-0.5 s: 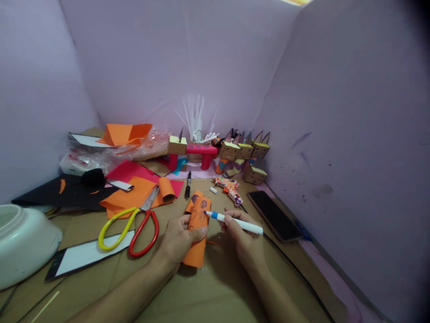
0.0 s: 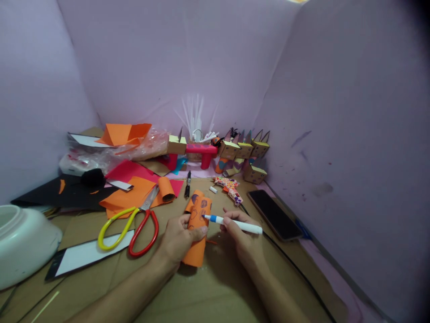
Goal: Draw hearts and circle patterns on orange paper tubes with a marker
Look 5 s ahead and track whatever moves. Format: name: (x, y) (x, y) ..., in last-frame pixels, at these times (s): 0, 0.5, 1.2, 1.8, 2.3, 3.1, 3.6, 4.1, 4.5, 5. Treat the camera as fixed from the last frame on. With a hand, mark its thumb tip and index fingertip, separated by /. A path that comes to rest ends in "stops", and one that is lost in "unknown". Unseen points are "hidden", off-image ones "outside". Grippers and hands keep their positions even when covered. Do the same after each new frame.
right hand: (224, 218)/(223, 223) (222, 220)/(221, 225) (228, 215)/(225, 209) (222, 216)/(219, 215) (219, 218)/(216, 215) (219, 219)/(216, 216) (218, 219)/(214, 216) (219, 217)/(215, 216) (221, 215)/(217, 216) (218, 219)/(214, 223)

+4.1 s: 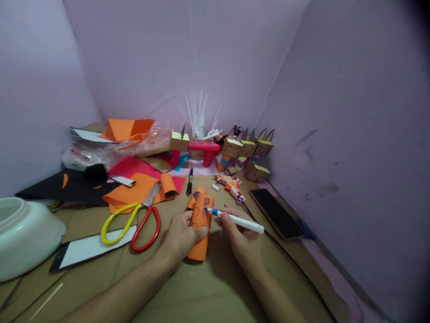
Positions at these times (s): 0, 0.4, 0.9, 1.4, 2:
right hand: (222, 214)/(218, 214) (224, 212)/(220, 213) (221, 217)/(217, 221) (223, 215)/(219, 222) (224, 214)/(220, 214)

